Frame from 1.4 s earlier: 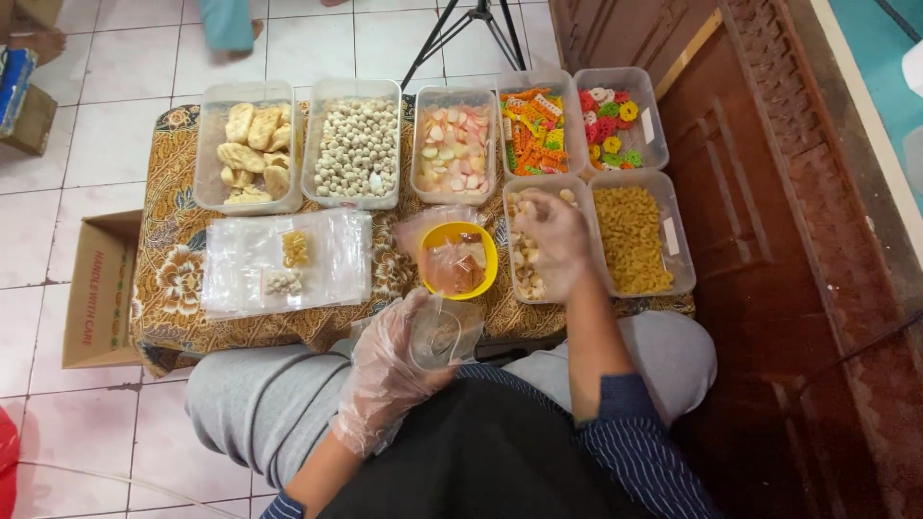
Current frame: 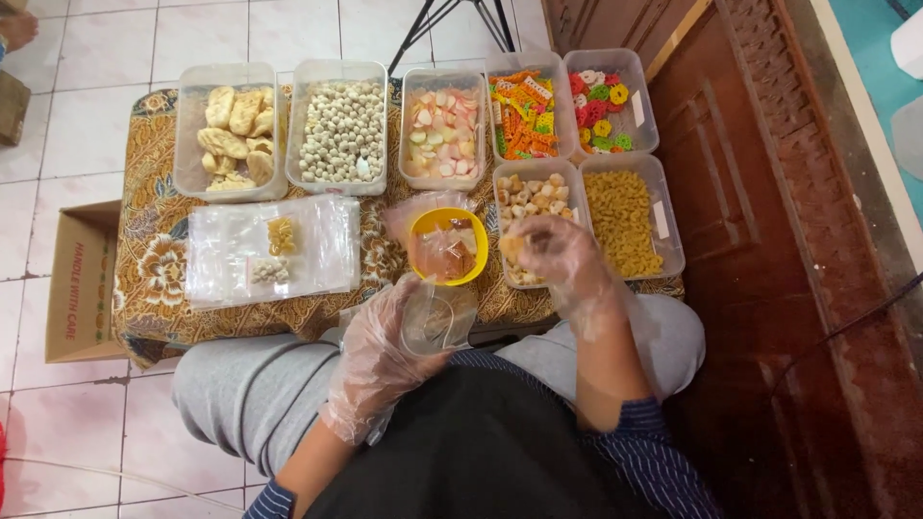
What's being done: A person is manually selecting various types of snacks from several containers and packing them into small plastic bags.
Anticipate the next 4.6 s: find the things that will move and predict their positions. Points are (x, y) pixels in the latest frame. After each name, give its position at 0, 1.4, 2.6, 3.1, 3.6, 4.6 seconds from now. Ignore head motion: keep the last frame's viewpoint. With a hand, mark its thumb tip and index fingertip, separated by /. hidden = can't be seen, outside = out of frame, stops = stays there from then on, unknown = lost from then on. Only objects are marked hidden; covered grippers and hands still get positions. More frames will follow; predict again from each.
clear plastic snack bag: (434, 320) (429, 321) (425, 315) (418, 318) (420, 316) (468, 275)
small beige puffed snack: (512, 247) (451, 314) hidden hidden hidden hidden
left hand: (450, 354)/(419, 281) (451, 343)/(412, 278) (447, 347)/(405, 277) (441, 352)/(398, 279) (441, 355)/(406, 281) (361, 307)/(359, 265)
right hand: (521, 252)/(509, 256) (468, 327)/(450, 291) (481, 321)/(469, 280) (508, 211)/(505, 208) (486, 232)/(486, 215) (517, 316)/(486, 253)

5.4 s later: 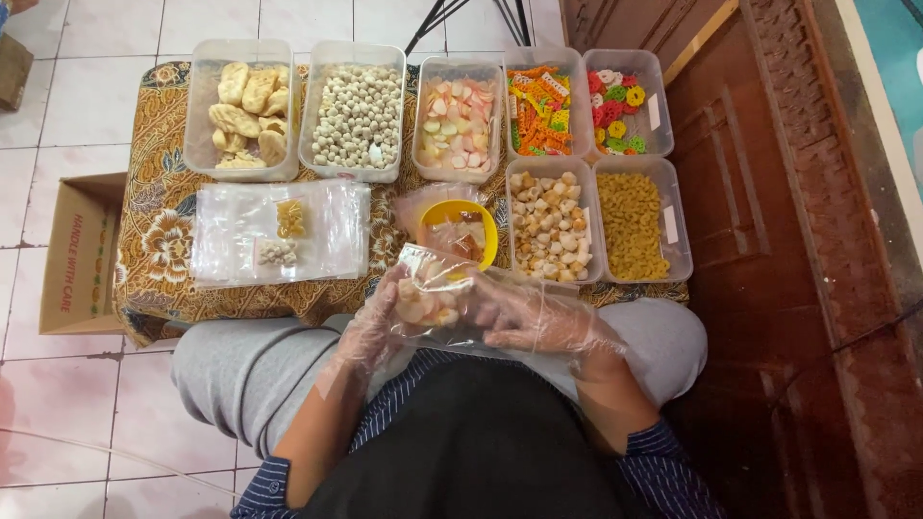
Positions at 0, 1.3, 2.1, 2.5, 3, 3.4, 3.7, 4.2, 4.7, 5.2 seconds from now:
clear plastic snack bag: (476, 303) (484, 314) (477, 267) (449, 238) (460, 229) (463, 236) (458, 234) (466, 235) (472, 231) (452, 234)
red flower-shaped cracker: hidden hidden hidden hidden (568, 153) (461, 253) (454, 256) (462, 253) (464, 257) (443, 258)
yellow flower-shaped cracker: hidden hidden hidden hidden hidden hidden hidden (572, 178) (487, 253) (454, 249)
left hand: (401, 281)/(405, 260) (413, 277)/(415, 262) (402, 268)/(406, 264) (377, 254)/(391, 241) (390, 245)/(407, 236) (392, 254)/(413, 249) (392, 250)/(417, 244) (395, 251)/(414, 241) (401, 251)/(425, 244) (381, 253)/(407, 250)
right hand: (492, 342)/(471, 271) (528, 272)/(474, 283) (579, 232)/(579, 215) (595, 130)/(590, 107) (595, 200)/(595, 141) (655, 136)/(643, 105) (587, 142)/(586, 135) (587, 179)/(597, 166) (623, 186)/(622, 147) (611, 156)/(622, 139)

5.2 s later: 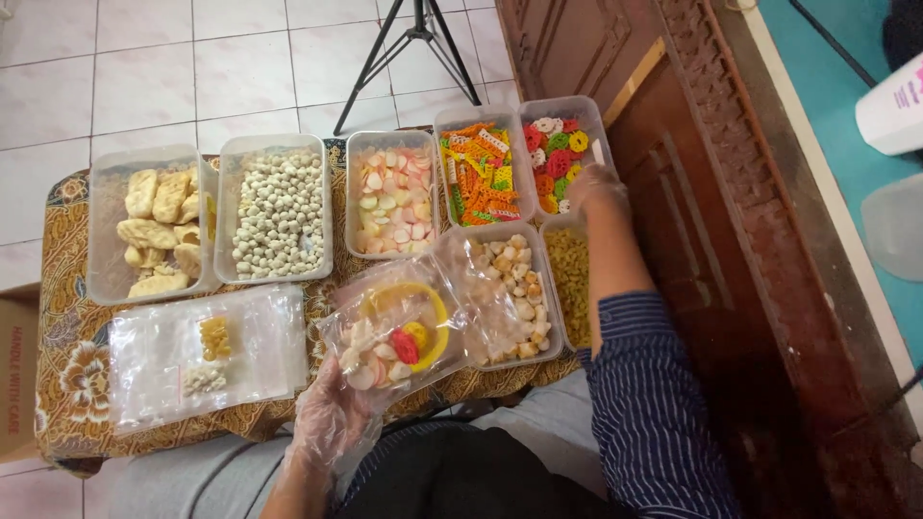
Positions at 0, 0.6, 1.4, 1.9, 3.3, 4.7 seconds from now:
clear plastic snack bag: (411, 317) (418, 319) (429, 361) (413, 386) (392, 327) (388, 352)
red flower-shaped cracker: (404, 346) (416, 345) (414, 383) (396, 416) (365, 360) (373, 382)
green flower-shaped cracker: hidden (571, 215) (405, 351) (396, 377) (362, 328) (372, 353)
left hand: (333, 356)/(365, 341) (343, 355)/(372, 335) (359, 387)/(393, 372) (351, 397)/(354, 367) (309, 377)/(320, 343) (319, 391)/(318, 367)
right hand: (578, 198)/(589, 176) (575, 215)/(596, 196) (511, 384)/(507, 355) (506, 482)/(466, 429) (491, 165)/(492, 163) (512, 316)/(494, 327)

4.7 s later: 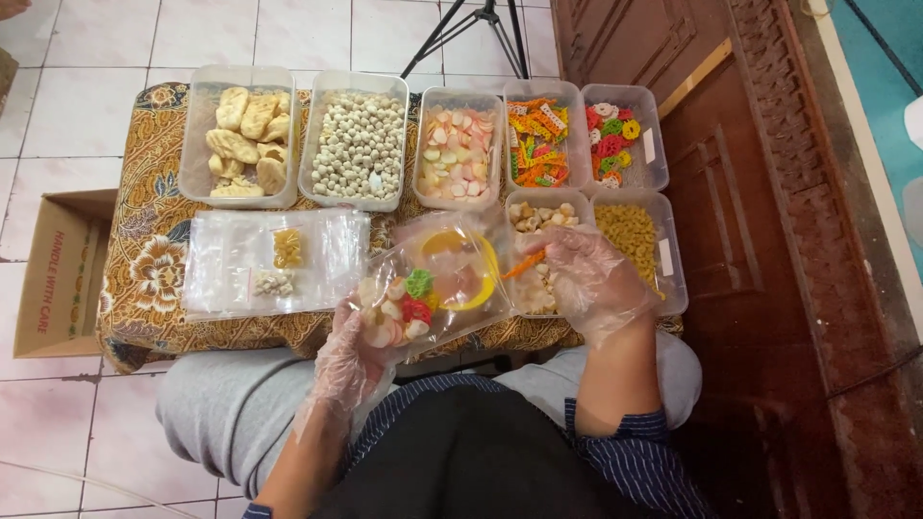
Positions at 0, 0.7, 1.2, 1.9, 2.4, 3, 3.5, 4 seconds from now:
clear plastic snack bag: (433, 285) (434, 277) (418, 274) (429, 270) stops
red flower-shaped cracker: (415, 310) (420, 304) (403, 298) (409, 294) (412, 298) (411, 296) (412, 296) (415, 289)
green flower-shaped cracker: (418, 284) (426, 278) (407, 271) (413, 269) (414, 271) (414, 268) stops
orange lattice stick cracker: (525, 264) (441, 305) (425, 300) (429, 297) (431, 298) stops
left hand: (370, 308)/(365, 292) (367, 299)/(364, 286) (352, 300)/(347, 279) (358, 297)/(364, 273) (359, 301)/(364, 275) (360, 301)/(361, 275) (360, 295)/(348, 275) (368, 285)/(358, 266)
right hand: (562, 253)/(545, 260) (555, 263)/(541, 228) (528, 179)/(545, 151) (573, 131)/(567, 122) (560, 149)/(572, 114) (574, 146)/(575, 129) (536, 165)/(543, 151) (525, 171)/(531, 147)

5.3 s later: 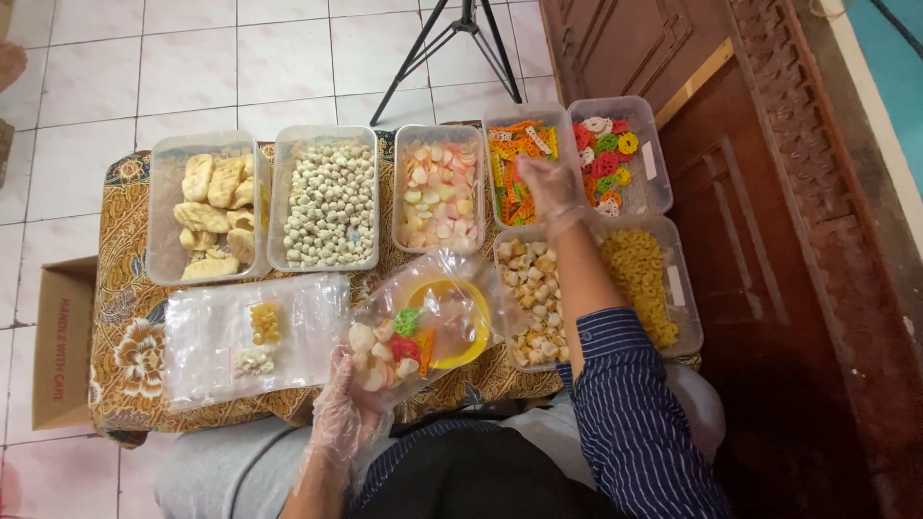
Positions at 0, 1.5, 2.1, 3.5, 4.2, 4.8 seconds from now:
clear plastic snack bag: (424, 321) (431, 348) (426, 392) (422, 404) (179, 399) (263, 380)
red flower-shaped cracker: (404, 349) (412, 380) (410, 422) (396, 437) (195, 423) (255, 415)
green flower-shaped cracker: (407, 321) (416, 351) (421, 394) (397, 409) (182, 404) (247, 389)
orange lattice stick cracker: (424, 350) (434, 381) (432, 421) hidden hidden hidden
red lattice stick cracker: hidden (503, 351) (446, 395) (412, 437) (211, 423) (264, 416)
yellow lattice stick cracker: hidden (525, 319) (491, 364) (427, 428) (205, 405) (273, 406)
left hand: (349, 360)/(355, 334) (349, 397)/(342, 368) (359, 405)/(362, 376) (346, 400)/(373, 381) (173, 464)/(182, 435) (212, 432)/(237, 395)
right hand: (520, 170)/(516, 161) (517, 348)/(510, 333) (471, 393)/(457, 383) (473, 417)/(460, 391) (337, 335)/(331, 321) (247, 237)/(251, 238)

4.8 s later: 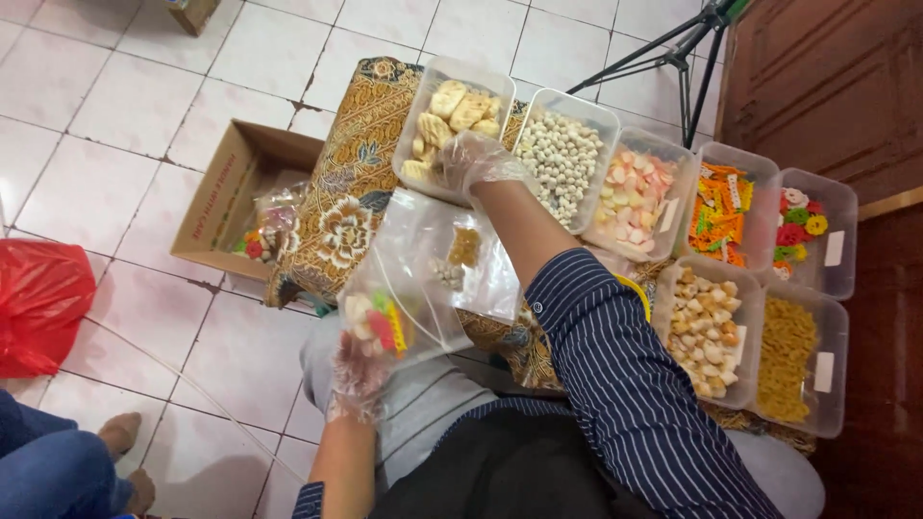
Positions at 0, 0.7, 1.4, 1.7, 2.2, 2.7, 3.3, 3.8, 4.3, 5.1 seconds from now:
clear plastic snack bag: (397, 300) (423, 297) (484, 356) (547, 339) (620, 388) (644, 408) (580, 330) (569, 321) (422, 291) (388, 302)
red flower-shaped cracker: (379, 327) (399, 318) (462, 361) (518, 359) (592, 397) (606, 408) (556, 365) (524, 337) hidden hidden
green flower-shaped cracker: (381, 301) (401, 298) (475, 347) (532, 346) (608, 389) hidden hidden (529, 330) hidden hidden
red lattice stick cracker: (387, 332) (407, 326) (480, 372) (539, 372) (610, 421) (616, 429) (550, 357) (539, 350) (416, 325) (396, 336)
yellow lattice stick cracker: (397, 326) (416, 323) (488, 364) (545, 362) (615, 414) hidden hidden hidden (433, 331) hidden
large oval beige cracker: hidden (474, 163) (569, 341) (620, 337) (651, 401) (637, 403) (565, 325) (547, 315) (420, 291) (393, 304)
left hand: (342, 326)/(369, 303) (359, 323)/(380, 305) (424, 346)/(437, 329) (478, 340)/(482, 323) (556, 357)/(553, 329) (561, 362)/(558, 339) (501, 319)/(518, 325) (480, 317)/(501, 308) (367, 323)/(378, 344) (329, 344)/(353, 312)
right hand: (454, 170)/(450, 172) (469, 174)/(479, 171) (591, 340)/(591, 329) (644, 361)/(645, 343) (676, 444)/(676, 427) (716, 476)/(683, 433) (794, 424)/(815, 386) (740, 397)/(759, 360) (699, 391)/(705, 354) (457, 242)/(455, 225)

